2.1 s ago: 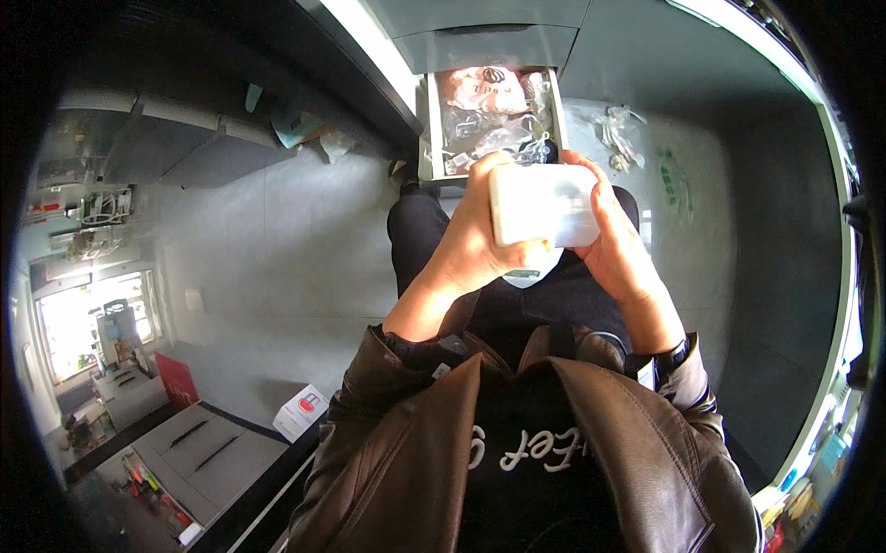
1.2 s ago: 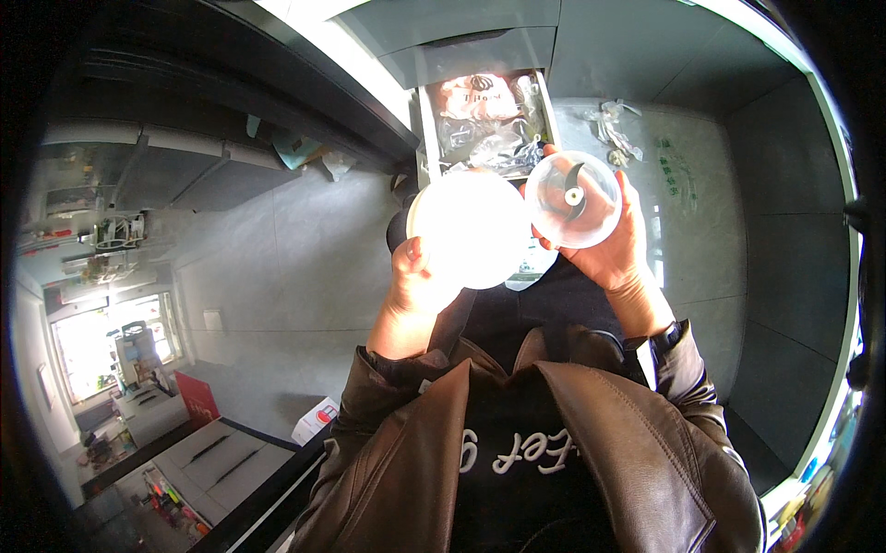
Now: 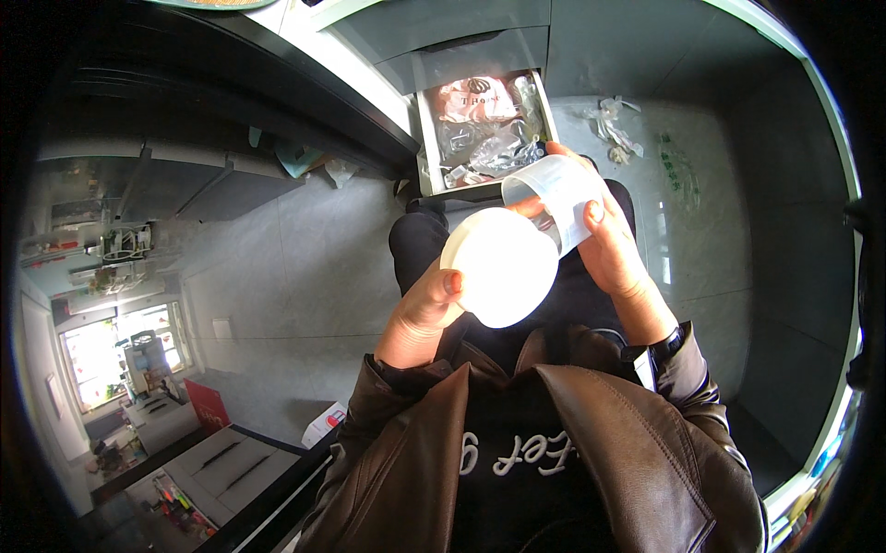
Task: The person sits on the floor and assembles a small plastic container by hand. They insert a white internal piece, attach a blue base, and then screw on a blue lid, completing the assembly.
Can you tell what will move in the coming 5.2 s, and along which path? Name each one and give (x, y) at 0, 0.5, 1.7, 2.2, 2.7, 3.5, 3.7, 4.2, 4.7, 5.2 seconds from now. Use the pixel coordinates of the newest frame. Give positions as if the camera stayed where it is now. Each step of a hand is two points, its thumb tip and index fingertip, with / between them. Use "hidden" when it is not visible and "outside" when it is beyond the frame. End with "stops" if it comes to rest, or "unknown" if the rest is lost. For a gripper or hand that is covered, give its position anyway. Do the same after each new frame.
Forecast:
white round chopper lid: (500, 267) (442, 236) (423, 213) (436, 201) (457, 186) (508, 201) (508, 202) (496, 206) (491, 209) (470, 195)
clear plastic chopper cup: (556, 200) (581, 186) (505, 238) (511, 228) (537, 210) (558, 196) (558, 196) (550, 207) (544, 208) (549, 199)
left hand: (460, 277)/(530, 209) (394, 246)/(460, 166) (379, 215)/(425, 194) (398, 196)/(439, 182) (423, 186)/(456, 171) (549, 230)/(501, 173) (551, 225)/(505, 174) (510, 209)/(515, 192) (493, 200)/(516, 203) (429, 186)/(468, 175)
right hand: (590, 204)/(553, 148) (627, 177)/(585, 138) (536, 208)/(501, 216) (552, 199)/(509, 202) (579, 187)/(544, 174) (556, 206)/(557, 161) (555, 210)/(559, 162) (539, 241)/(553, 169) (532, 250)/(540, 181) (585, 179)/(554, 164)

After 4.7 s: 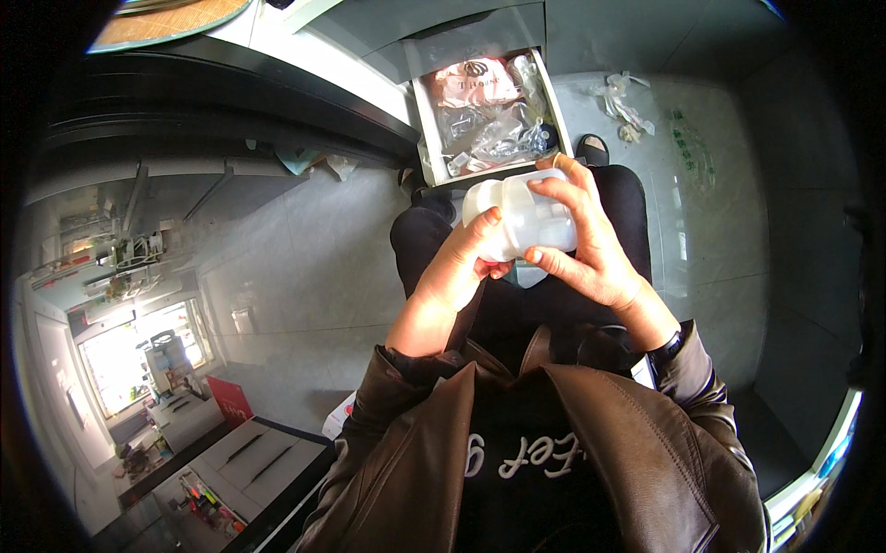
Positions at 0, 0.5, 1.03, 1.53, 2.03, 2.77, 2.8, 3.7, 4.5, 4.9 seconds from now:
white round chopper lid: (486, 213) (464, 197) (468, 193) (435, 162) (429, 166) (429, 158) (427, 157) (415, 158) (390, 172) (393, 173)
clear plastic chopper cup: (540, 214) (549, 199) (522, 222) (490, 177) (478, 177) (474, 162) (473, 161) (475, 157) (434, 172) (439, 162)
dark blue chopper motor top: (547, 138) (547, 138) (547, 138) (547, 138) (547, 138) (533, 137) (531, 134) (491, 125) (509, 128) (546, 112)
crumpled clear plastic bag: (508, 134) (508, 134) (508, 134) (508, 134) (476, 141) (460, 144) stops
left hand: (485, 206)/(515, 202) (418, 193)/(462, 173) (419, 195)/(492, 176) (386, 175)/(453, 139) (384, 174)/(445, 147) (389, 166)/(450, 144) (388, 166)/(447, 142) (367, 176)/(443, 135) (328, 198)/(412, 135) (322, 213)/(419, 130)
right hand: (527, 261)/(534, 184) (586, 178)/(553, 158) (542, 179)/(521, 182) (531, 147)/(533, 141) (509, 158)/(505, 157) (540, 148)/(538, 122) (537, 144)/(538, 119) (499, 166)/(493, 77) (502, 163)/(524, 63) (539, 131)/(549, 56)

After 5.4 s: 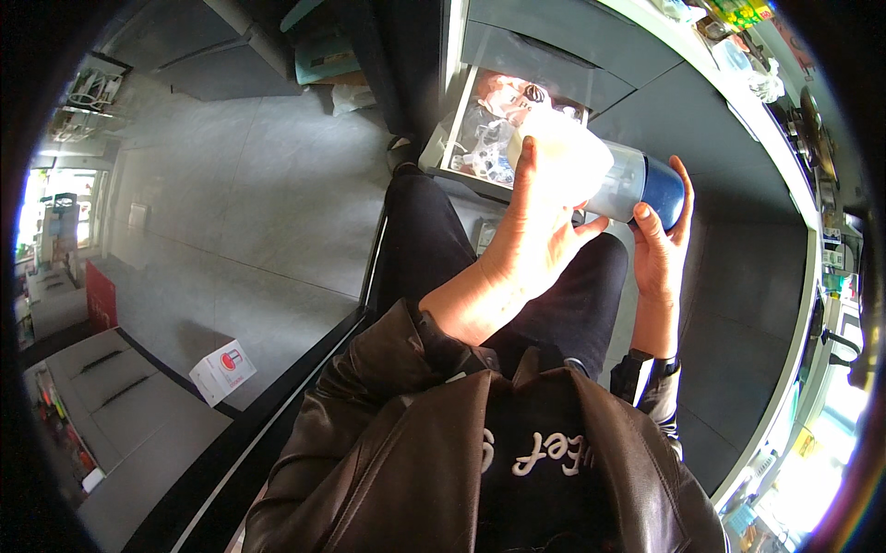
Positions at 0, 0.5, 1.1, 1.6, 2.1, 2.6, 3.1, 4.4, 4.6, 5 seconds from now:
white round chopper lid: (568, 155) (540, 146) (494, 127) (525, 135) (534, 144) (537, 137) (543, 133) (535, 128) (535, 133) (558, 155)
clear plastic chopper cup: (617, 181) (606, 189) (548, 197) (546, 206) (545, 212) (547, 212) (552, 214) (548, 211) (542, 213) (538, 229)
dark blue chopper motor top: (662, 195) (658, 202) (605, 207) (594, 209) (591, 215) (600, 211) (602, 214) (601, 209) (596, 214) (586, 236)
left hand: (515, 138)/(572, 139) (480, 130)/(546, 130) (481, 129)/(523, 129) (531, 145)/(511, 124) (530, 142)/(537, 133) (545, 147)/(520, 124) (565, 151)/(518, 116) (555, 146)/(513, 114) (546, 145)/(525, 122) (552, 154)/(566, 155)
right hand: (636, 205)/(673, 162) (624, 221)/(671, 166) (562, 234)/(629, 171) (556, 244)/(613, 171) (562, 257)/(604, 176) (562, 246)/(613, 170) (562, 240)/(616, 174) (558, 239)/(613, 169) (554, 252)/(609, 171) (556, 282)/(590, 198)

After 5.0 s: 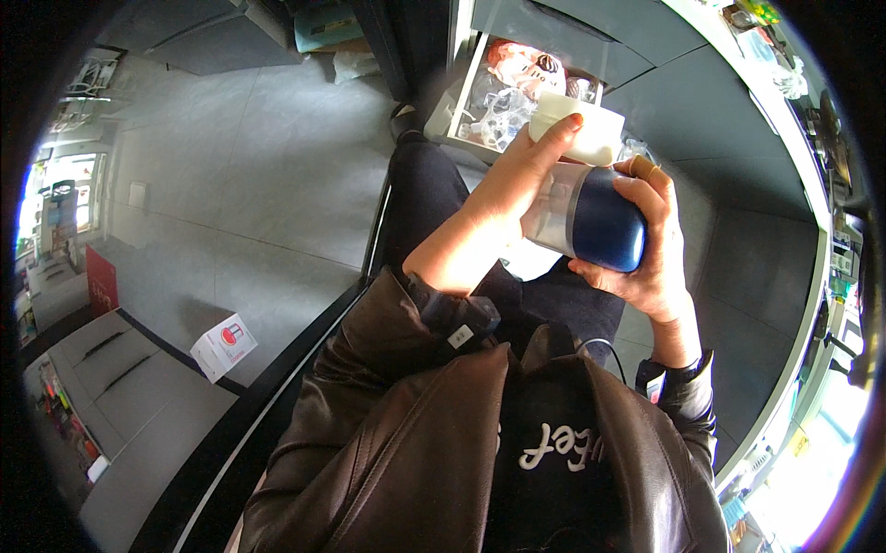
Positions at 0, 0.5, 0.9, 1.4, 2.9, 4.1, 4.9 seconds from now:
white round chopper lid: (579, 129) (574, 117) (574, 113) (576, 115) (684, 164) (584, 139) (549, 124)
clear plastic chopper cup: (554, 206) (565, 211) (582, 207) (584, 217) (636, 234) (585, 206) (564, 199)
dark blue chopper motor top: (609, 220) (624, 211) (637, 206) (644, 217) (650, 256) (671, 248) (678, 252)
left hand: (574, 127)/(586, 128) (597, 129)/(560, 106) (601, 129)/(548, 95) (603, 141)/(549, 92) (688, 177)/(668, 133) (584, 156)/(559, 125) (503, 120)/(565, 135)
right hand: (572, 265)/(615, 178) (585, 248)/(629, 172) (617, 231)/(632, 163) (606, 258)/(644, 167) (679, 252)/(628, 195) (610, 257)/(669, 205) (640, 279)/(666, 200)

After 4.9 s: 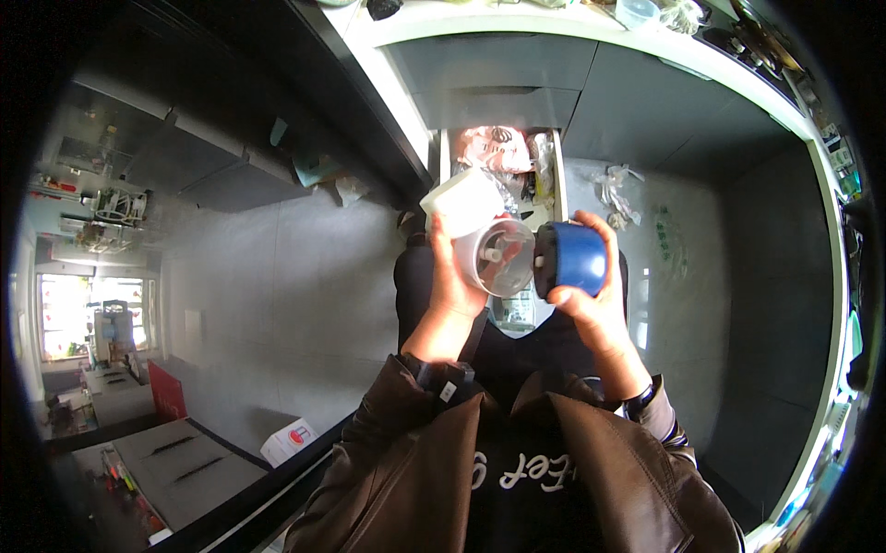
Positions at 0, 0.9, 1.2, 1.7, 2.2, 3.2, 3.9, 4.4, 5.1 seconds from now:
white round chopper lid: (462, 203) (457, 196) (444, 199) (414, 195) (402, 187) (397, 178) (413, 185) (406, 188) (416, 188)
clear plastic chopper cup: (497, 257) (485, 261) (474, 257) (445, 242) (432, 227) (434, 216) (449, 232) (445, 232) (455, 232)
dark blue chopper motor top: (572, 260) (574, 256) (590, 182) (604, 31) (598, 0) (584, 2) stops
white blade shaft insert: hidden hidden hidden hidden hidden (474, 156) (442, 229) (444, 214) (455, 215)
left hand: (420, 218)/(486, 204) (400, 214)/(484, 206) (392, 215)/(473, 202) (373, 212)/(441, 192) (366, 205)/(427, 184) (359, 202)/(427, 174) (376, 201)/(439, 182) (370, 204)/(431, 182) (382, 204)/(446, 185)
right hand: (552, 298)/(580, 218) (637, 238)/(560, 222) (623, 189)/(606, 149) (599, 40)/(614, 5) (605, 13)/outside (494, 159)/(465, 138) (474, 231)/(452, 217) (466, 226)/(440, 192) (464, 225)/(456, 191)

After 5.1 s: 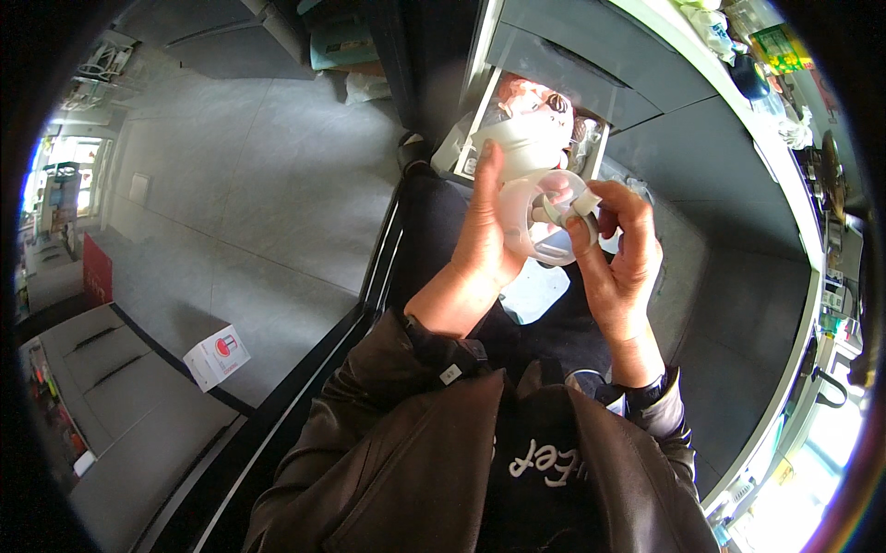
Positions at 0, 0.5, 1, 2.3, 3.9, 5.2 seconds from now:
white round chopper lid: (519, 144) (513, 145) (517, 146) (510, 140) (500, 135) (524, 155)
clear plastic chopper cup: (544, 217) (538, 209) (541, 213) (536, 215) (527, 212) (540, 238)
white blade shaft insert: (570, 209) (553, 199) (564, 210) (556, 217) (551, 218) (574, 247)
left hand: (475, 143)/(546, 154) (464, 144)/(540, 155) (476, 142)/(543, 155) (465, 147)/(521, 140) (452, 142)/(515, 133) (484, 165)/(532, 154)
right hand: (571, 222)/(593, 187) (575, 226)/(574, 187) (578, 219)/(583, 199) (565, 236)/(579, 218) (562, 239)/(572, 220) (587, 265)/(599, 250)

